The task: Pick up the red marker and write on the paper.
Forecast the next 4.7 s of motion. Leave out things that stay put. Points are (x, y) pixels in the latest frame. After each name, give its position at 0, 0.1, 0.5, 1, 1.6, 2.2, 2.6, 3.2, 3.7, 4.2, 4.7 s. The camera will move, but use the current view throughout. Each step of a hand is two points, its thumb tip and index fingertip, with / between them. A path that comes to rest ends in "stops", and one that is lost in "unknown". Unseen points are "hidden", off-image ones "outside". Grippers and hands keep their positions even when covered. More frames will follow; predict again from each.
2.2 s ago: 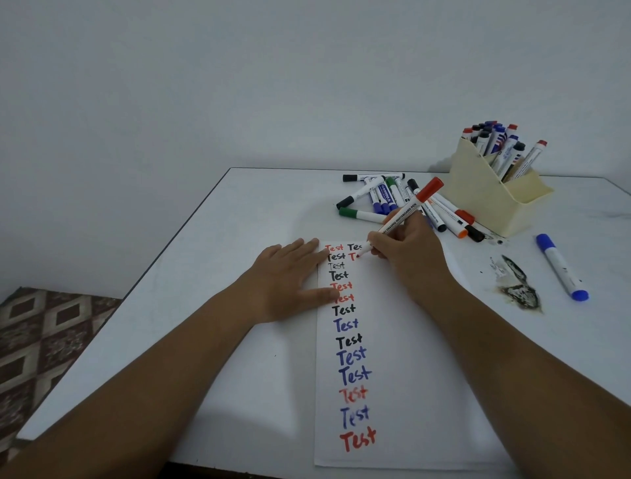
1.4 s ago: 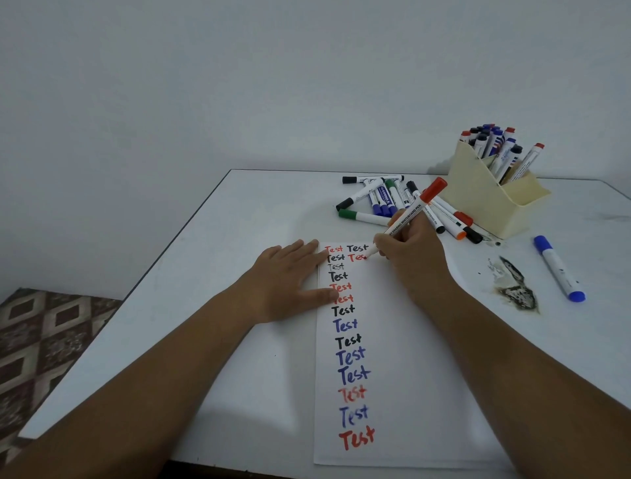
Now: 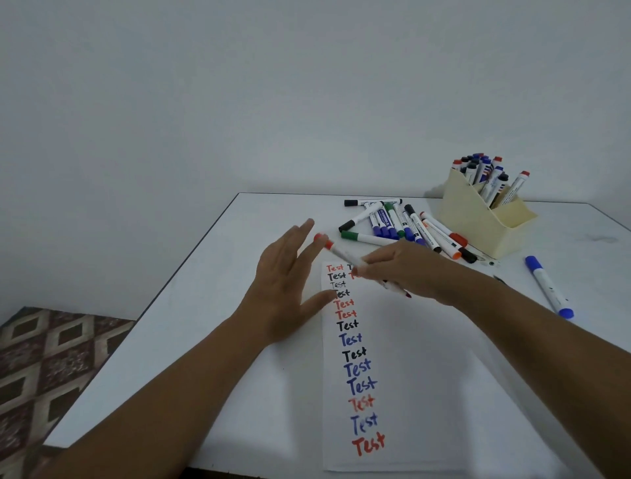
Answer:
red marker: (359, 264) (356, 282) (346, 288) (379, 232) (379, 258) (355, 271) (350, 273) (370, 250) (532, 156) (499, 188) (512, 191)
left hand: (334, 290)/(322, 233) (334, 285)/(330, 239) (330, 289)/(326, 277) (313, 279)/(316, 244) (327, 290)/(320, 256) (327, 290)/(326, 259) (320, 286)/(326, 262) (352, 310)/(325, 253) (349, 308)/(329, 259) stops
right hand: (355, 269)/(352, 271) (349, 284)/(344, 285) (352, 292)/(343, 284) (366, 239)/(368, 229) (382, 252)/(379, 246) (353, 267)/(355, 264) (347, 268)/(350, 272) (374, 241)/(374, 242) (534, 146)/(568, 107) (502, 177)/(506, 161) (427, 215)/(432, 172)

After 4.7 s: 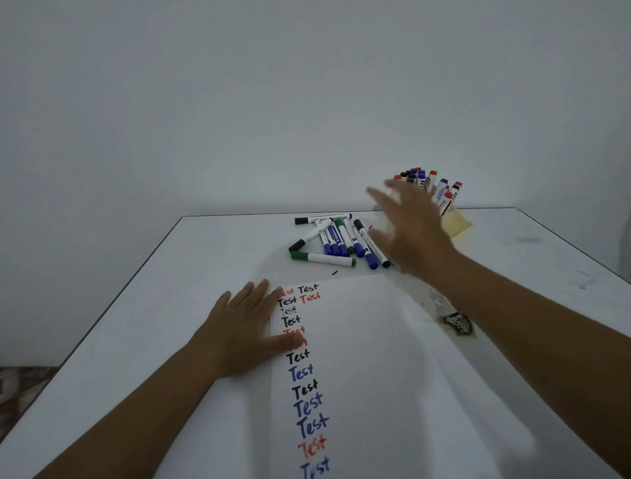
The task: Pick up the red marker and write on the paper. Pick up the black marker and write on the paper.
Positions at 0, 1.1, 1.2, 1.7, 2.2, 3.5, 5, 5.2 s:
thick black marker: (311, 235) (307, 233) (297, 225) (271, 254) (287, 284) (295, 290) (336, 266) (336, 267)
left hand: (299, 337)/(280, 285) (296, 241)/(289, 250) (285, 235)/(281, 245) (255, 273)/(265, 277) (273, 289)/(279, 297) (275, 296)/(282, 289) (309, 336)/(286, 283) (309, 338)/(286, 283)
right hand: (370, 232)/(371, 190) (311, 320)/(318, 280) (311, 320)/(318, 279) (311, 322)/(319, 280) (292, 278)/(297, 253) (296, 295)/(293, 279) (308, 289)/(319, 275) (308, 290)/(320, 276)

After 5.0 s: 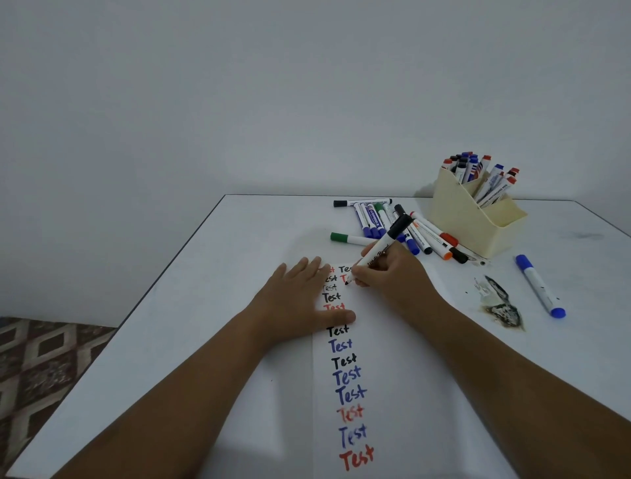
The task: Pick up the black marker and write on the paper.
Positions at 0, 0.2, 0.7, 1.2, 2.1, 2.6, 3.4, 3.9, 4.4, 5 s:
thick black marker: (380, 248) (380, 248) (383, 249) (389, 246) (393, 244) (364, 247) (378, 235) (356, 253) (351, 259) (359, 254)
left hand: (352, 313)/(328, 262) (352, 314)/(328, 262) (351, 314)/(329, 262) (351, 313)/(329, 261) (351, 314)/(329, 262) (350, 301)/(314, 225) (315, 267)/(311, 231) (322, 271)/(323, 262) (316, 277)/(322, 279) (333, 278)/(333, 257)
right hand: (352, 268)/(362, 255) (351, 270)/(363, 256) (354, 272)/(365, 256) (360, 267)/(370, 253) (367, 266)/(376, 253) (378, 258)/(386, 252) (370, 250)/(372, 236) (362, 254)/(361, 243) (352, 261)/(358, 251) (360, 252)/(361, 244)

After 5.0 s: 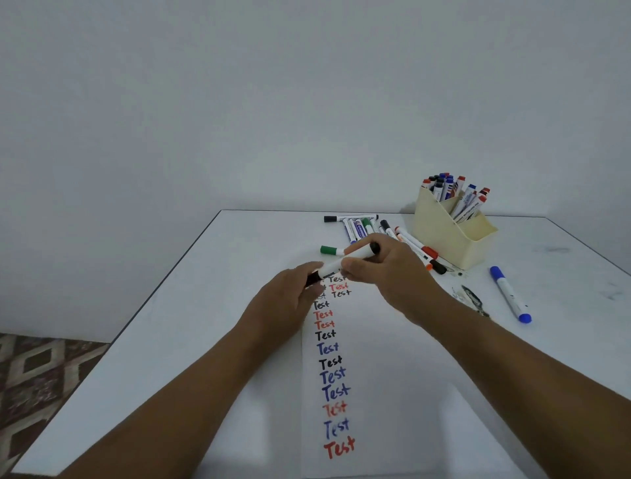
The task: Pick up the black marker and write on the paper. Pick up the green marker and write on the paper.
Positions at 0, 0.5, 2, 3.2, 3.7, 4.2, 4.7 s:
thick black marker: (342, 263) (484, 173) (451, 207) stops
green marker: (340, 251) (340, 251) (345, 250) (344, 244) (325, 268) (321, 275) (321, 265)
left hand: (321, 286)/(321, 267) (333, 302)/(308, 257) (330, 294)/(306, 256) (301, 270)/(296, 253) (305, 273)/(314, 265) (302, 277)/(314, 280) (326, 286)/(306, 242)
right hand: (345, 262)/(346, 255) (488, 168)/(500, 151) (368, 249)/(370, 243) (355, 231)/(354, 232) (338, 285)/(336, 268) (335, 285)/(331, 276) (333, 269)/(337, 258)

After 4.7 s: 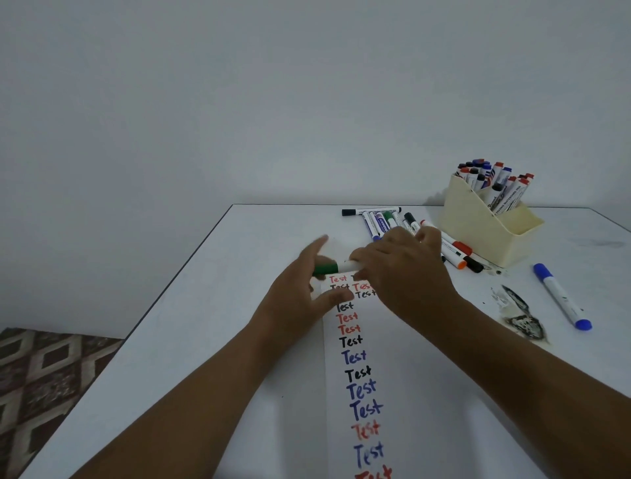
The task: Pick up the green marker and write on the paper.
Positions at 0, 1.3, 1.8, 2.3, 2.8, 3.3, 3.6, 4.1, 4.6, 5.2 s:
green marker: (351, 266) (388, 255) (395, 252) (395, 252) (400, 250) (402, 245) (374, 233) (365, 282) (379, 257) (372, 258)
left hand: (350, 288)/(327, 239) (361, 329)/(342, 270) (361, 329)/(342, 271) (360, 328)/(342, 271) (361, 329)/(342, 271) (361, 329)/(342, 271) (363, 329)/(335, 259) (353, 288)/(354, 265) (334, 276)/(335, 253) (338, 278)/(338, 275)
right hand: (357, 268)/(361, 256) (358, 276)/(376, 261) (365, 274)/(382, 255) (366, 273)/(382, 255) (373, 272)/(388, 255) (375, 264)/(392, 251) (372, 252)/(380, 250) (380, 291)/(386, 280) (387, 262)/(393, 254) (368, 267)/(376, 250)

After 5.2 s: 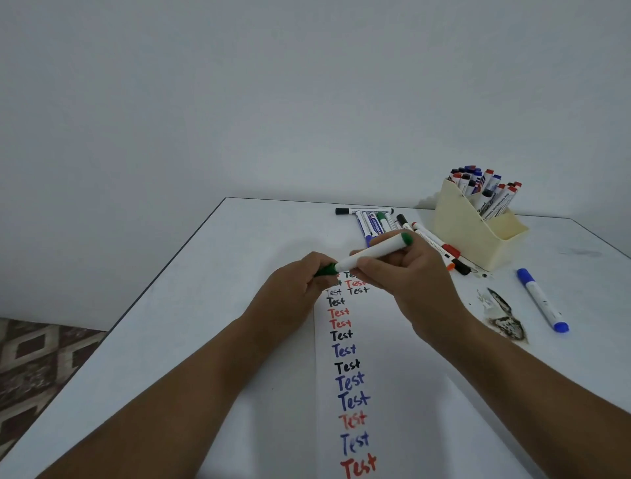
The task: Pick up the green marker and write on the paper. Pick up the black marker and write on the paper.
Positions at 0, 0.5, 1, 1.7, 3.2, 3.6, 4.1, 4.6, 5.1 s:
green marker: (368, 255) (359, 265) (385, 290) (531, 298) hidden (538, 304) stops
thin black marker: (445, 255) (445, 255) (445, 255) (445, 255) (460, 232) (355, 242) (307, 236) (354, 246) (374, 237)
left hand: (332, 273)/(332, 271) (328, 278)/(327, 281) (348, 293)/(343, 256) (359, 314)/(349, 276) (355, 305)/(345, 271) (337, 265)/(339, 253) (314, 246)/(313, 253) (336, 263)/(336, 269) (330, 278)/(327, 247)
right hand: (362, 264)/(371, 248) (341, 273)/(358, 263) (384, 288)/(386, 290) (530, 296)/(546, 321) (487, 244)/(487, 246) (399, 266)/(396, 254) (319, 244)/(326, 212) (347, 238)/(345, 237) (368, 240)/(370, 236)

